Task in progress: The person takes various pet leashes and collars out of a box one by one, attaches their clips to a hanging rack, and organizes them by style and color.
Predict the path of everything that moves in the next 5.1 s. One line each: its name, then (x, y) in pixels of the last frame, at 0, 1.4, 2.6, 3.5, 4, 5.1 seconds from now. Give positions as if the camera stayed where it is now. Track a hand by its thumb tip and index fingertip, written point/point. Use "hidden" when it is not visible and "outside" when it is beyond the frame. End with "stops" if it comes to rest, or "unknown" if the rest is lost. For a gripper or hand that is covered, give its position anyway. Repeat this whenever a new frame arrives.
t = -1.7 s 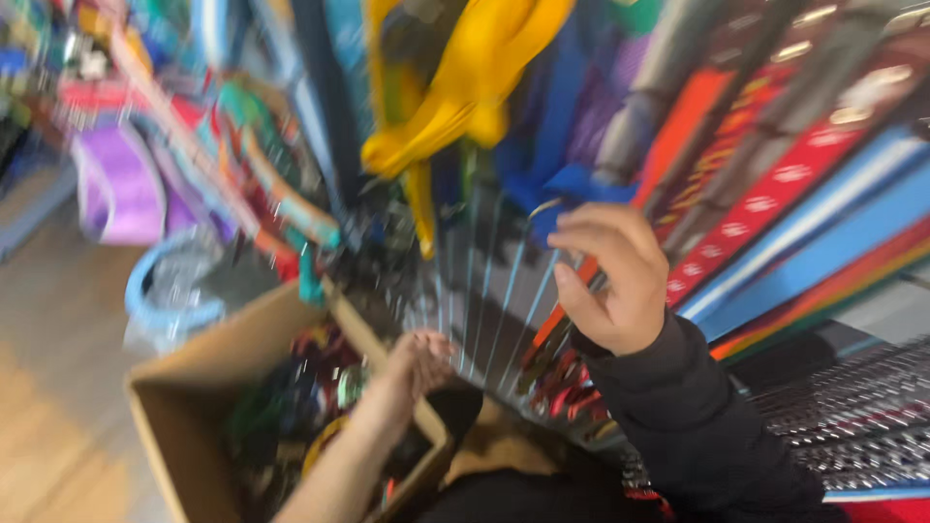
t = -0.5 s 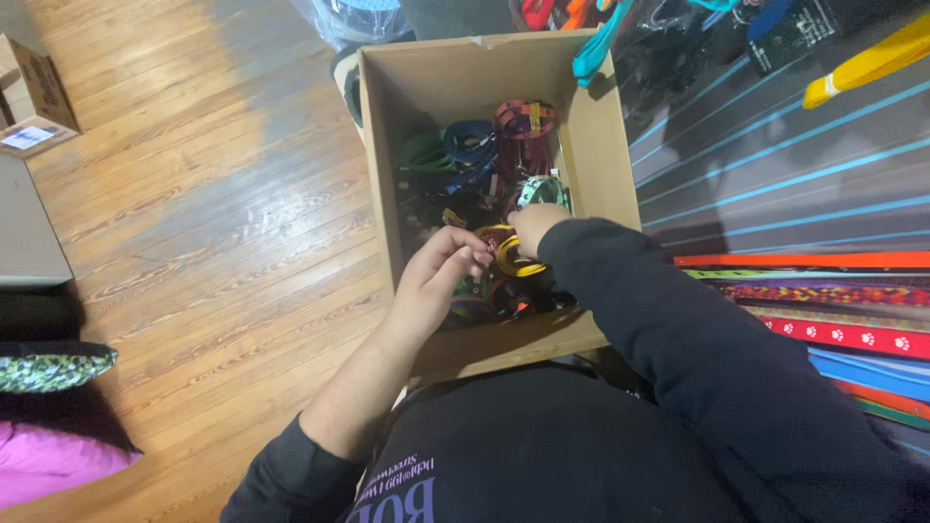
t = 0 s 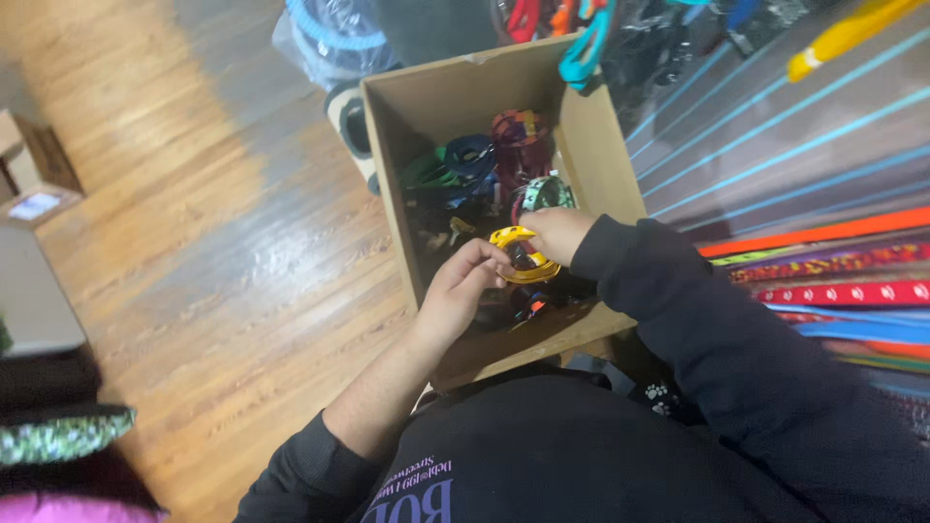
yellow paw-print leash: (523, 254) (760, 293) (787, 267) (906, 322) outside outside
left hand: (495, 264)/(511, 261) (673, 225)/(678, 220) (643, 252)/(654, 222) (837, 344)/(833, 336) outside (929, 290)/outside
right hand: (532, 240)/(522, 231) (779, 275)/(795, 235) (814, 250)/(823, 200) outside outside outside

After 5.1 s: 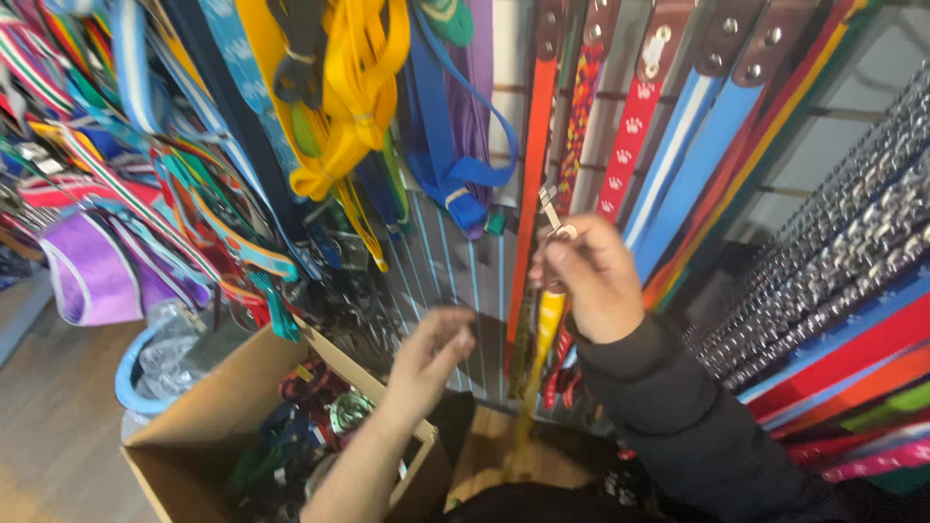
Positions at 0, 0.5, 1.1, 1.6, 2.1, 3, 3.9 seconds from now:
yellow paw-print leash: (545, 337) (542, 259) (548, 261) (541, 273) (554, 268) (501, 345) (501, 345)
left hand: (468, 343)/(473, 316) (431, 366)/(441, 363) (421, 361)/(431, 359) (423, 368)/(432, 365) (425, 372)/(432, 364) (204, 517)/(219, 496) outside
right hand: (548, 250)/(542, 238) (582, 109)/(589, 100) (573, 57)/(588, 55) (526, 111)/(574, 4) (542, 89)/outside (323, 371)/(323, 369) (340, 415)/(338, 420)

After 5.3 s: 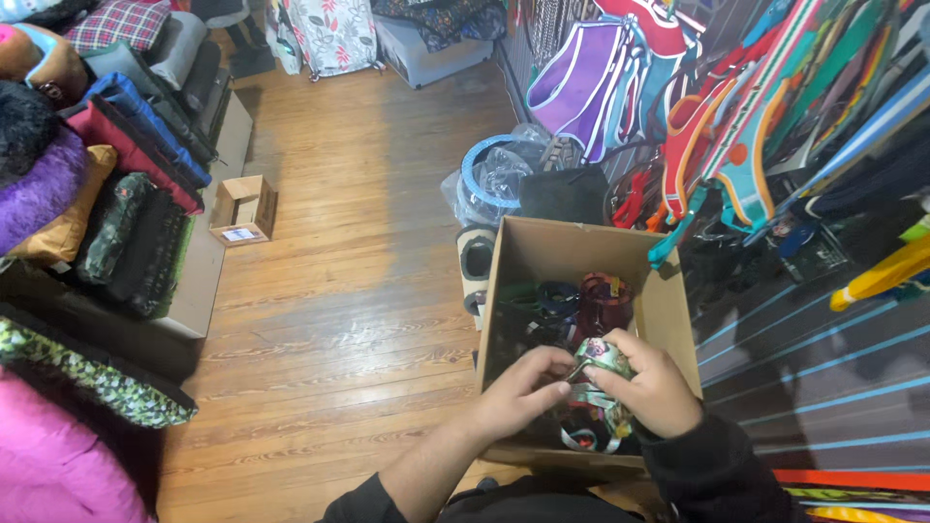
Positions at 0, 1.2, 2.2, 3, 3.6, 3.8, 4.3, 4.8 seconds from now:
green patterned leash: (600, 363) outside outside outside outside outside hidden outside
left hand: (563, 386)/(571, 365) outside outside outside outside outside outside (808, 481)/(813, 469)
right hand: (588, 371)/(601, 364) outside/(847, 487) outside unknown

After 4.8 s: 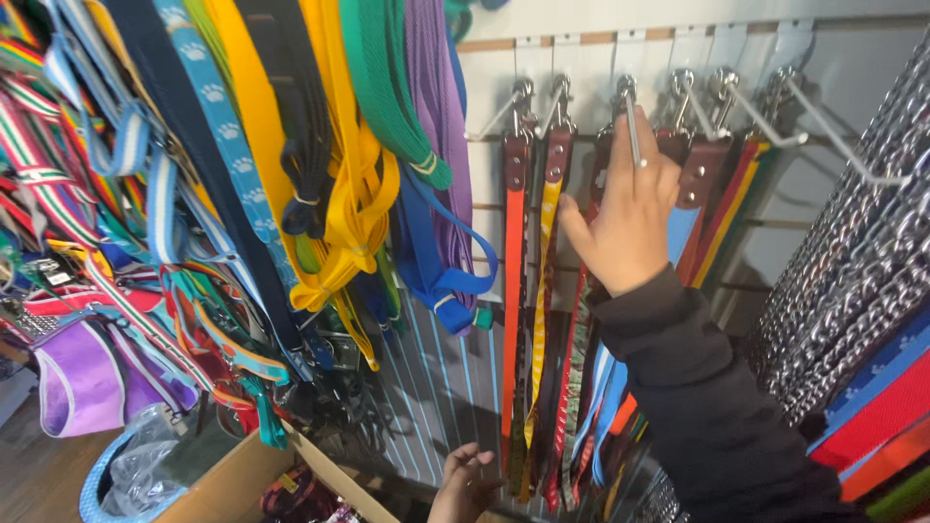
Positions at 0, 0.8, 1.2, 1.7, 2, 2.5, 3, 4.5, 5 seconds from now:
green patterned leash: (577, 356) (550, 399) stops
orange and purple leash: (286, 490) (286, 490) (286, 490) (286, 490) (286, 490) (286, 478) (295, 480) outside outside
left hand: (474, 459)/(474, 446) (386, 508)/(386, 500) outside outside outside outside outside outside outside
right hand: (569, 197)/(618, 122) (406, 483)/(393, 463) outside (260, 517)/outside outside (263, 475)/(271, 487) (274, 480)/(274, 475) outside outside

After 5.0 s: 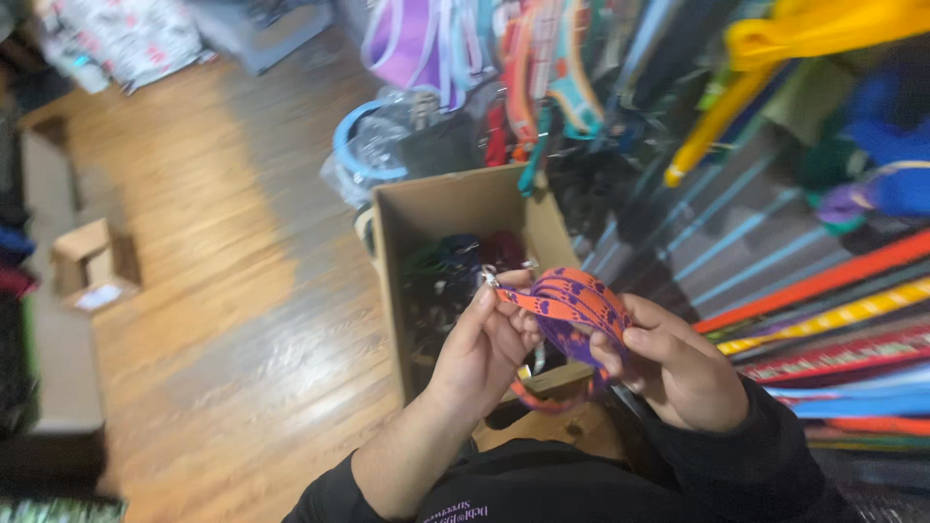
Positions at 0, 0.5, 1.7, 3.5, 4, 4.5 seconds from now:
orange and purple leash: (573, 308) (779, 363) (871, 521) outside outside outside
left hand: (488, 291)/(531, 273) (723, 268)/(749, 278) outside unknown
right hand: (630, 333)/(592, 335) (806, 421)/(801, 387) outside unknown

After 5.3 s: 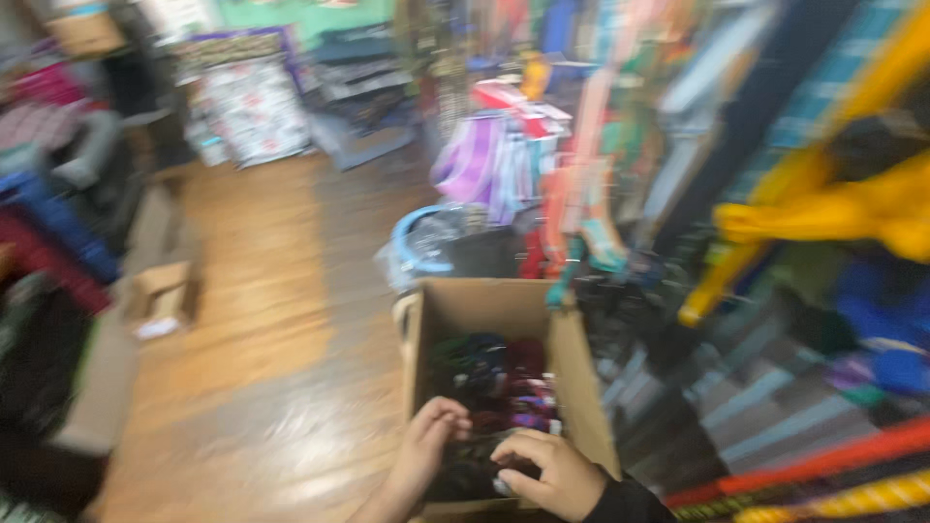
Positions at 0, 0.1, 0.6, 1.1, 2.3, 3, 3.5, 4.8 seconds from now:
navy blue leash: (482, 350) (482, 350) (482, 350) (482, 350) (469, 359) (456, 364) (513, 364) outside
left hand: (452, 418)/(463, 417) (441, 425)/(451, 421) (436, 417)/(446, 413) (451, 418)/(460, 425) (436, 403)/(442, 410) (478, 395)/(480, 379) (506, 390)/(512, 382) outside
right hand: (502, 476)/(496, 465) (479, 478)/(472, 466) (471, 425)/(468, 410) (501, 372)/(502, 354) (474, 367)/(471, 360) (467, 390)/(466, 373) (532, 415)/(514, 387) outside

